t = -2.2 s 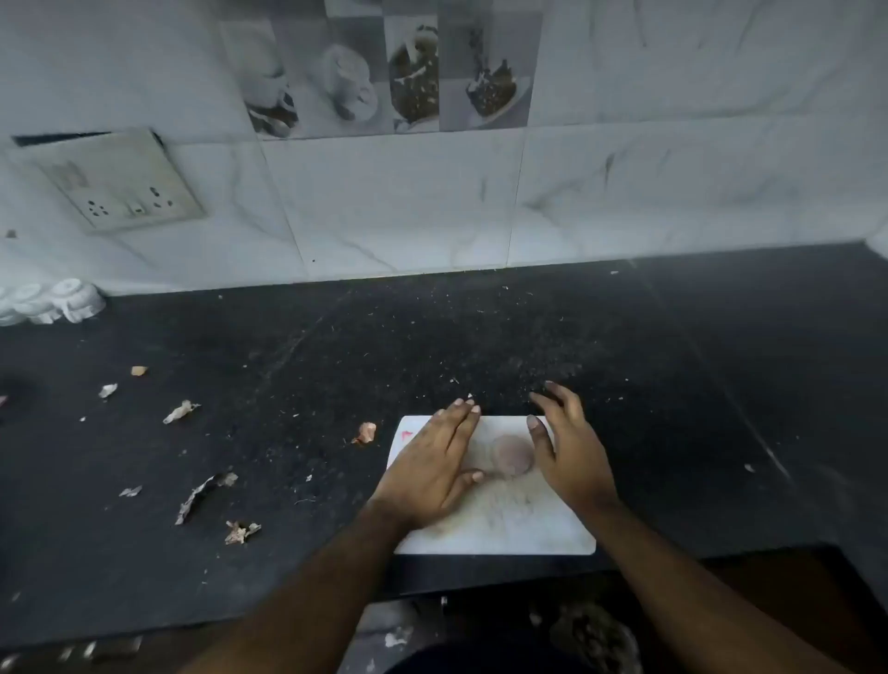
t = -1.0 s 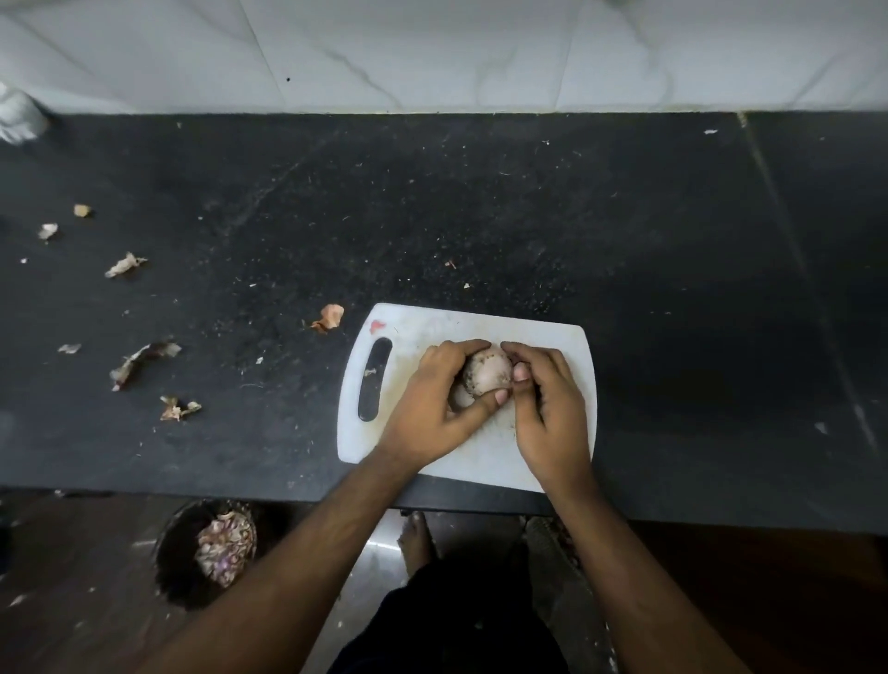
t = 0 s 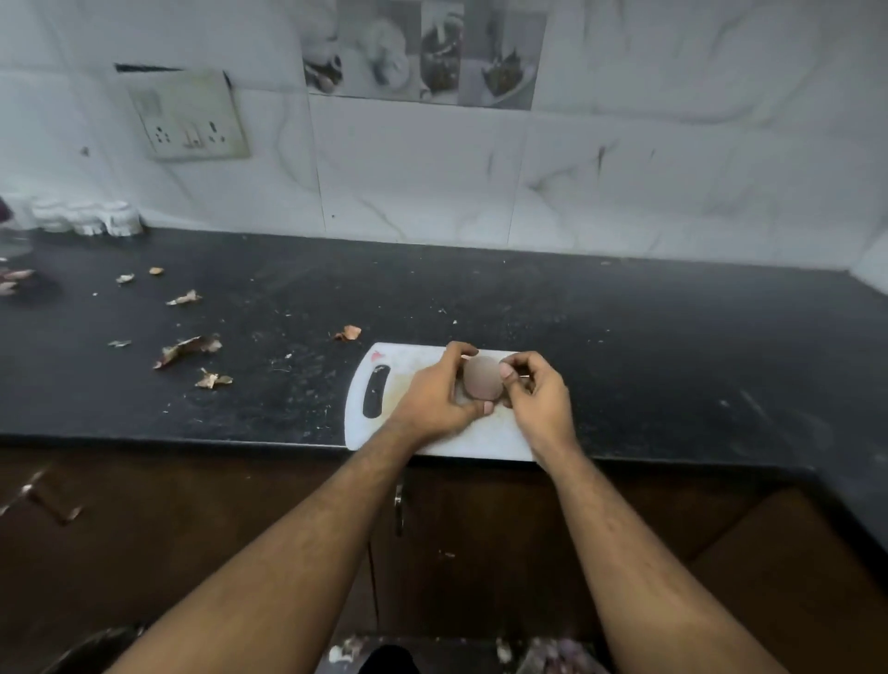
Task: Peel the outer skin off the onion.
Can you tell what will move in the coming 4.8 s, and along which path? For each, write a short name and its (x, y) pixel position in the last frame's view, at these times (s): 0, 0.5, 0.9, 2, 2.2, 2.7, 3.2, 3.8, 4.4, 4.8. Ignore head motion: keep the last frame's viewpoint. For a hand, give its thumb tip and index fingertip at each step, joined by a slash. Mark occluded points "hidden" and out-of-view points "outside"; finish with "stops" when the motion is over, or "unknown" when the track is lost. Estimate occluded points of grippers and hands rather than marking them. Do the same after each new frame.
red onion: (483, 378) (483, 372) (485, 374) (467, 360) (470, 363) (472, 372) (473, 374) (469, 374) (463, 368) (474, 369)
left hand: (495, 405)/(478, 358) (498, 399)/(486, 360) (501, 394)/(480, 364) (491, 375)/(457, 362) (491, 385)/(459, 362) (494, 391)/(478, 351) (496, 395)/(479, 358) (493, 402)/(473, 365) (484, 384)/(459, 361) (488, 382)/(463, 342)
right hand: (503, 367)/(500, 366) (514, 367)/(503, 369) (513, 358)/(504, 364) (534, 363)/(525, 357) (504, 375)/(497, 350) (497, 366)/(482, 374) (498, 369)/(493, 369) (493, 375)/(490, 371) (495, 376)/(496, 377) (505, 366)/(508, 367)

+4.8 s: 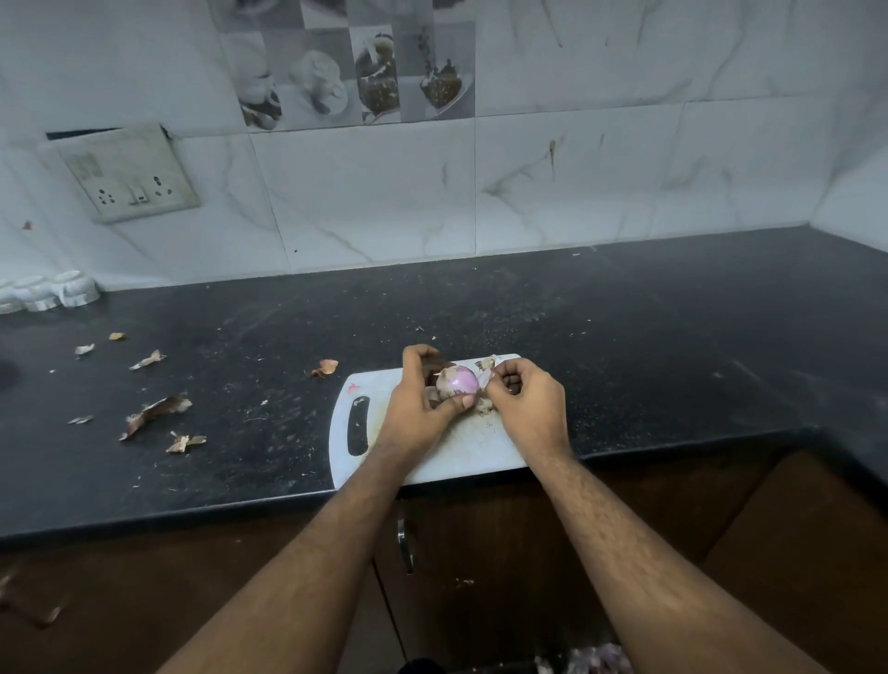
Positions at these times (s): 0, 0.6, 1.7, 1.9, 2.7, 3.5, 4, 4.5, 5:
left hand: (474, 395)/(443, 357) (463, 389)/(451, 358) (447, 377)/(443, 369) (433, 376)/(442, 368) (447, 368)/(453, 372) (459, 419)/(462, 370) (459, 421)/(462, 377) (466, 405)/(437, 375) (465, 403)/(433, 378)
right hand: (489, 375)/(493, 375) (492, 367)/(487, 360) (473, 386)/(473, 392) (485, 383)/(481, 386) (483, 368)/(475, 382) (470, 385)/(466, 372) (465, 392)/(474, 389) (497, 382)/(496, 379) (516, 377)/(505, 377)

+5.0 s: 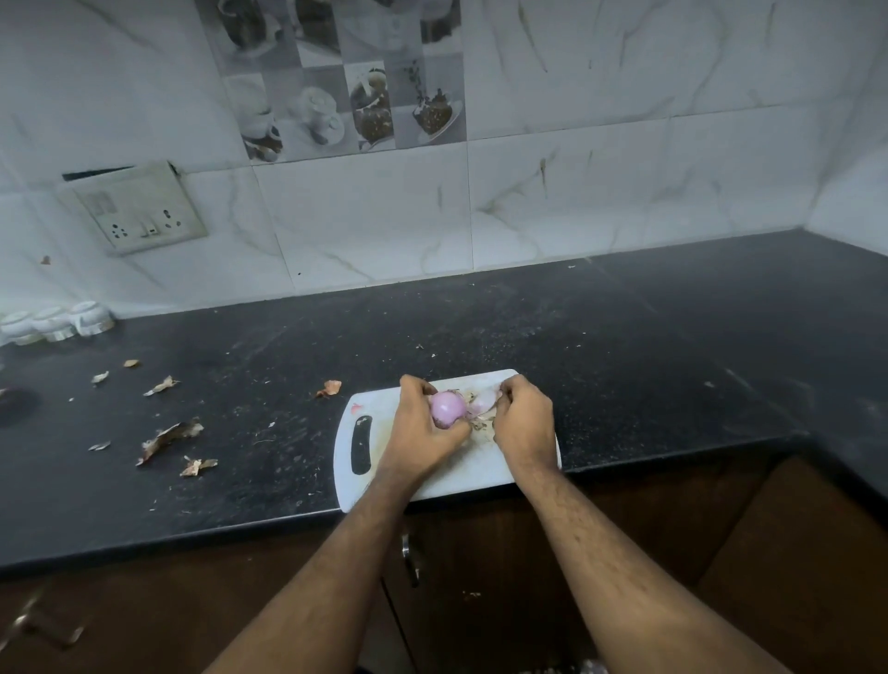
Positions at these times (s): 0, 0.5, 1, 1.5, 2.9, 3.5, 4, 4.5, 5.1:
left hand: (462, 421)/(431, 397) (463, 425)/(455, 389) (458, 429)/(450, 397) (460, 434)/(452, 401) (455, 429)/(434, 384) (464, 424)/(444, 389) (467, 419)/(451, 386) stops
right hand: (512, 393)/(501, 393) (467, 393)/(460, 387) (468, 400)/(464, 395) (469, 408)/(472, 404) (487, 389)/(480, 384) (476, 394)/(470, 392) (472, 403)/(469, 398) (474, 399)/(474, 399) (489, 396)/(486, 402)

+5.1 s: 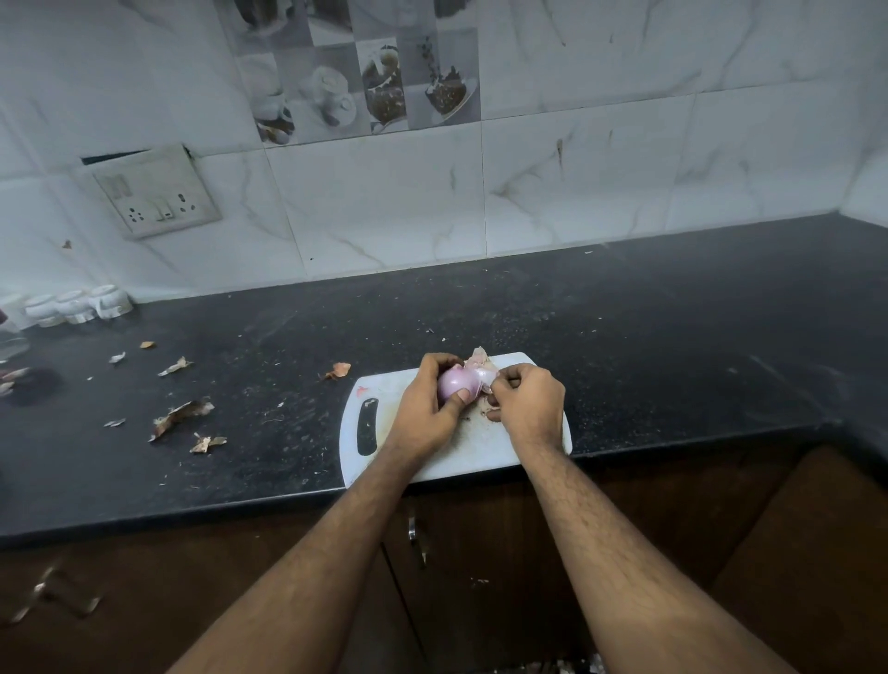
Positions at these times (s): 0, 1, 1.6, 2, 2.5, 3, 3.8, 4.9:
left hand: (466, 391)/(458, 366) (466, 390)/(448, 372) (454, 375)/(452, 353) (441, 367)/(449, 360) (452, 374)/(447, 363) (466, 390)/(448, 357) (479, 404)/(445, 367) (460, 400)/(462, 366)
right hand: (499, 379)/(496, 385) (474, 361)/(476, 386) (483, 374)/(488, 389) (509, 364)/(508, 394) (471, 370)/(470, 371) (490, 364)/(483, 375) (471, 367)/(468, 365) (480, 378)/(470, 385)

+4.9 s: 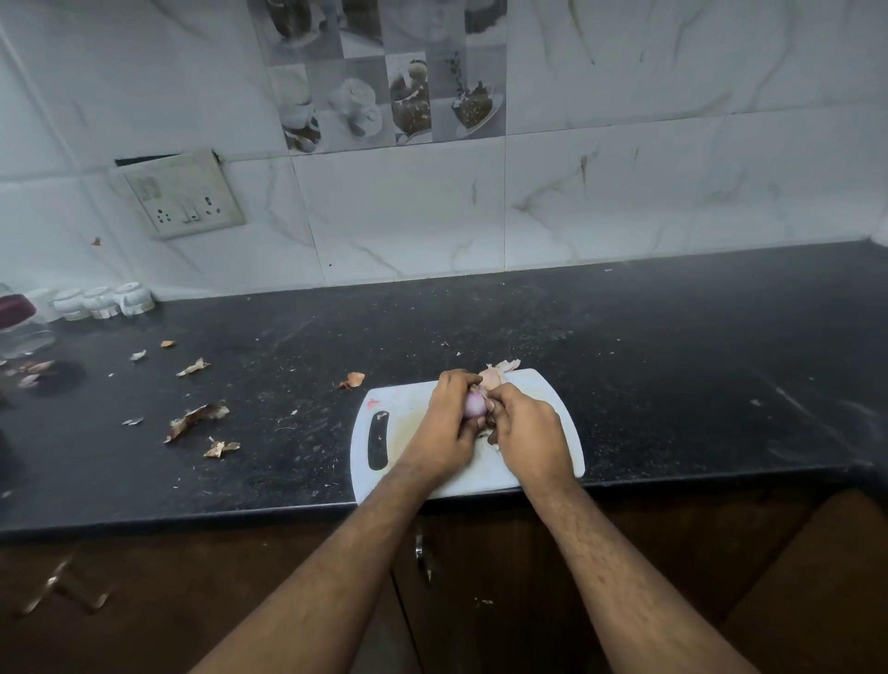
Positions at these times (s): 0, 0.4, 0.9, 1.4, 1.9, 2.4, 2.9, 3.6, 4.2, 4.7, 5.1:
red onion: (476, 404) (474, 409) (476, 404) (473, 396) (469, 392) (448, 386) (461, 397) (449, 392) (461, 393) (468, 393) (470, 392)
left hand: (474, 418)/(477, 383) (472, 417)/(473, 387) (474, 417)/(473, 391) (480, 400)/(462, 384) (475, 393)/(467, 368) (449, 375)/(453, 369) (466, 383)/(464, 385) (464, 410)/(446, 373) (446, 372)/(462, 375) (470, 377)/(475, 395) (443, 369)/(481, 422)
right hand: (496, 397)/(485, 403) (496, 389)/(487, 421) (490, 399)/(505, 407) (505, 386)/(513, 398) (511, 391)/(515, 397) (492, 411)/(507, 418) (482, 393)/(481, 392) (492, 391)/(488, 401) (476, 401)/(491, 407) (494, 385)/(481, 378) (468, 411)/(479, 365)

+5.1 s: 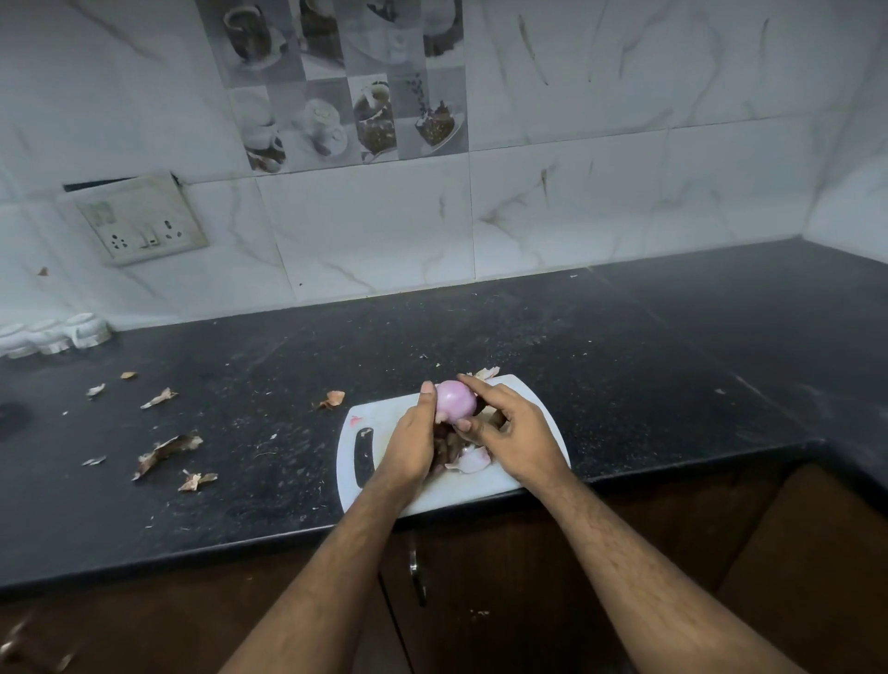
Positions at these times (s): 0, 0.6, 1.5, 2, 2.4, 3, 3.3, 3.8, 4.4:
red onion: (455, 402) (455, 415) (456, 419) (459, 421) (455, 417) (447, 416) (460, 422) stops
left hand: (427, 381)/(467, 431) (456, 395)/(466, 407) (451, 400)/(462, 410) (445, 394)/(468, 405) (452, 394)/(453, 394) (434, 399)/(452, 393) (458, 405)/(465, 404) (474, 440)/(454, 402) (472, 437)/(469, 398)
right hand: (455, 421)/(462, 374) (472, 402)/(463, 390) (485, 401)/(488, 413) (475, 410)/(475, 413) (478, 410)/(461, 397) (465, 410)/(467, 413) (478, 404)/(484, 417) (465, 404)/(461, 394) (474, 404)/(475, 397)

